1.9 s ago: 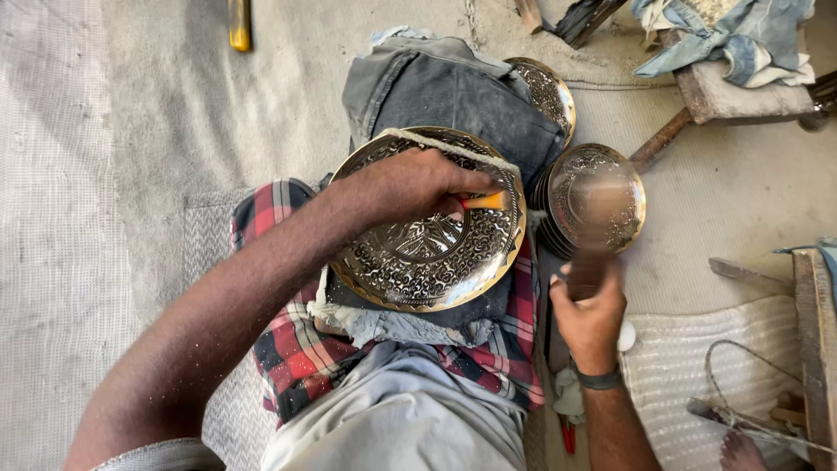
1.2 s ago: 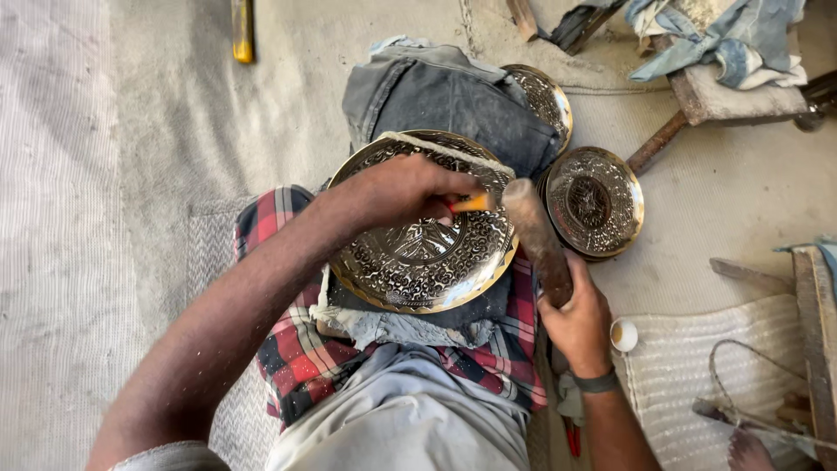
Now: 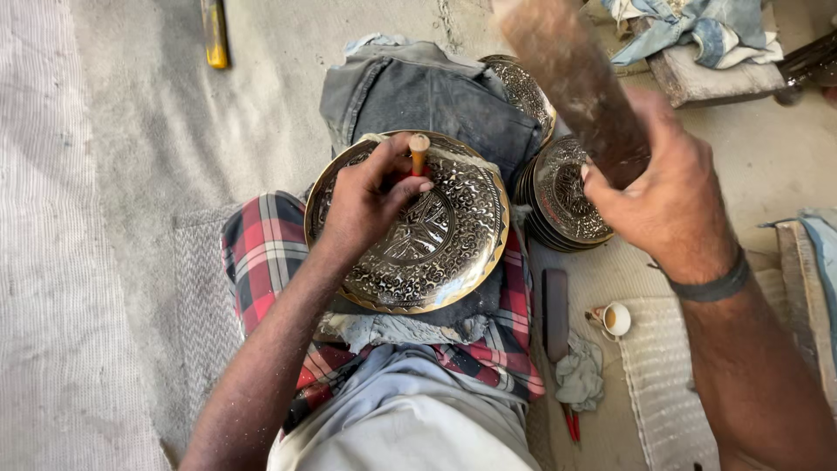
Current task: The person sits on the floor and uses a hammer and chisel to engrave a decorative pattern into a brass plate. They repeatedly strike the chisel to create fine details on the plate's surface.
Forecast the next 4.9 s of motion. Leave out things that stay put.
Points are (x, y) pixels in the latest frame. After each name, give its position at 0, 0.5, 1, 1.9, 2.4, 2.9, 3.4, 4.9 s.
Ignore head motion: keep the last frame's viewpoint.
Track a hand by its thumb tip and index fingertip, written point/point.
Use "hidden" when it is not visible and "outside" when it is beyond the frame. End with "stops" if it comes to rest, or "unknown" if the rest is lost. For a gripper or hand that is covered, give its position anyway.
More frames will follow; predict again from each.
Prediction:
chisel with orange and red handle: (418, 158) (416, 156) (415, 166) (416, 172) (417, 173) (252, 188) (262, 169) (396, 185)
wooden mallet stick: (602, 124) (558, 146) (597, 172) (586, 178) (574, 175) (551, 315) hidden (552, 336)
large engraved brass plate: (407, 222) (407, 222) (407, 222) (407, 222) (407, 222) (407, 222) (407, 223) (429, 225)
left hand: (428, 190)/(419, 143) (422, 186)/(417, 138) (421, 188)/(415, 139) (421, 195)/(417, 149) (423, 199)/(423, 150) (272, 196)/(242, 168) (267, 167)/(248, 156) (414, 204)/(392, 163)
right hand: (586, 163)/(607, 113) (582, 184)/(581, 110) (600, 177)/(583, 130) (586, 198)/(577, 139) (556, 213)/(584, 141) (527, 327)/(550, 304) (501, 219)/(503, 216) (530, 321)/(541, 317)

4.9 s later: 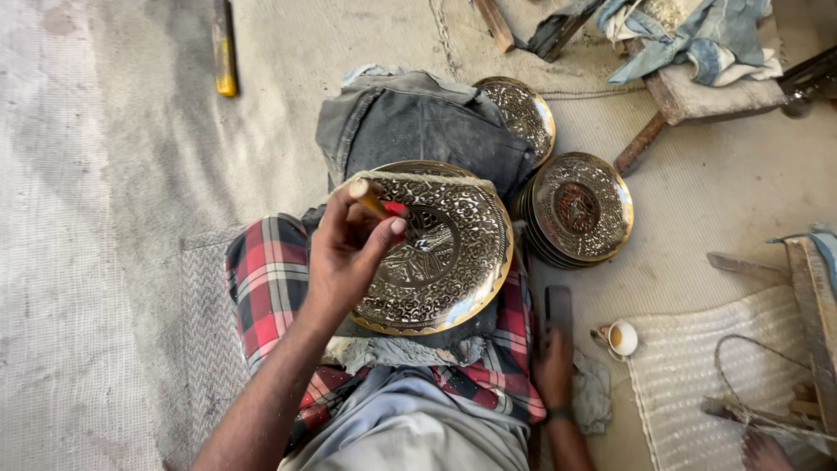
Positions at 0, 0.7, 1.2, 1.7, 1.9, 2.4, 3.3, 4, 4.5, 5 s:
chisel with orange and red handle: (379, 204) (436, 188) (438, 185) (440, 180) (440, 183) (439, 186) (441, 192) (392, 253) (385, 233) (439, 185)
wooden mallet stick: (555, 347) (577, 332) (597, 196) (591, 182) (589, 195) (589, 198) (636, 170) hidden hidden (565, 334)
left hand: (398, 223)/(375, 184) (440, 208)/(436, 163) (445, 203)/(439, 152) (442, 200)/(438, 151) (444, 202)/(440, 153) (442, 204)/(438, 154) (444, 216)/(437, 165) (405, 276)/(398, 240) (396, 254)/(383, 214) (443, 209)/(441, 159)
right hand: (531, 332)/(542, 328) (550, 355)/(573, 322) (609, 210)/(601, 160) (601, 216)/(609, 156) (608, 219)/(608, 163) (611, 216)/(605, 170) (584, 220)/(617, 185) (614, 285)/(557, 249) (540, 269)/(546, 258) (549, 345)/(563, 326)

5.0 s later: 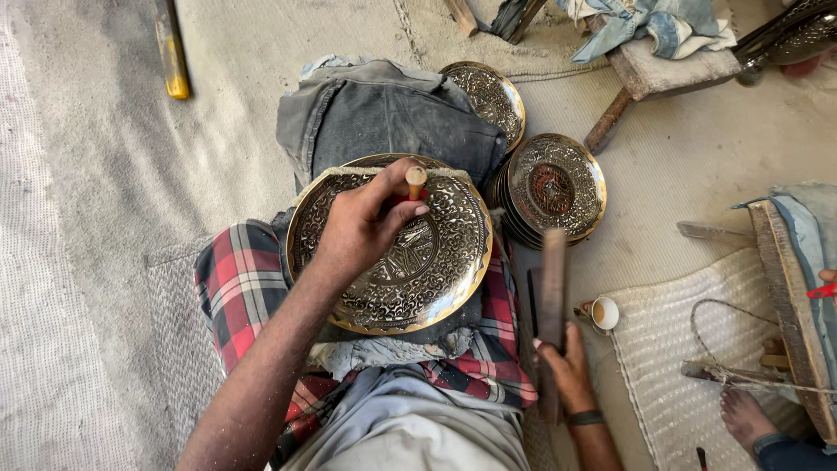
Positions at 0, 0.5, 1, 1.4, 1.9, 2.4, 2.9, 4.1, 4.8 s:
chisel with orange and red handle: (416, 187) (413, 183) (416, 182) (420, 184) (421, 184) (422, 187) (421, 189) (421, 193) (445, 197)
wooden mallet stick: (552, 324) (572, 176) (571, 201) (568, 209) (614, 175) (561, 213) (571, 210) (550, 209) (557, 276)
left hand: (422, 211)/(417, 161) (419, 205)/(414, 157) (421, 207)/(416, 159) (425, 210)/(419, 159) (424, 213)/(420, 161) (424, 214)/(426, 167) (425, 214)/(426, 165) (423, 219)/(431, 171) (441, 218)/(454, 179)
right hand: (537, 337)/(549, 316) (579, 224)/(580, 150) (589, 235)/(590, 165) (587, 240)/(592, 180) (577, 233)/(590, 188) (586, 244)/(587, 187) (577, 229)/(592, 168) (567, 238)/(584, 188) (523, 300)/(545, 273)

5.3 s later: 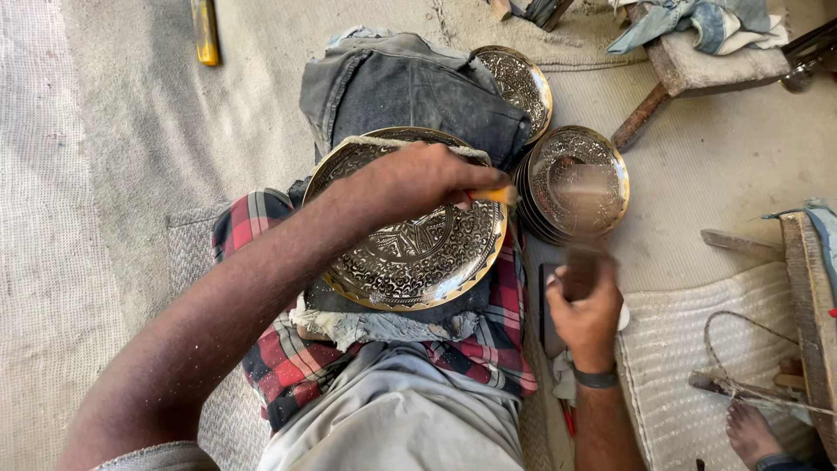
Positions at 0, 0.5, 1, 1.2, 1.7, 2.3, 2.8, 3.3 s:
chisel with orange and red handle: (485, 195) (482, 192) (482, 195) (479, 194) (474, 190) (464, 192) (405, 142) (421, 158)
wooden mallet stick: (583, 259) (587, 263) (557, 250) (557, 248) (602, 243) (604, 238) (582, 264) (569, 172)
left hand: (473, 199)/(502, 180) (474, 203)/(507, 173) (474, 203)/(501, 181) (470, 205)/(501, 178) (465, 202)/(493, 173) (455, 207)/(484, 173) (419, 166)/(396, 117) (427, 181)/(413, 134)
right hand: (551, 278)/(586, 250) (547, 283)/(572, 254) (552, 276)/(579, 250) (550, 274)/(577, 250) (553, 265)/(575, 240) (554, 264)/(576, 237) (541, 289)/(572, 255) (570, 206)/(578, 150)

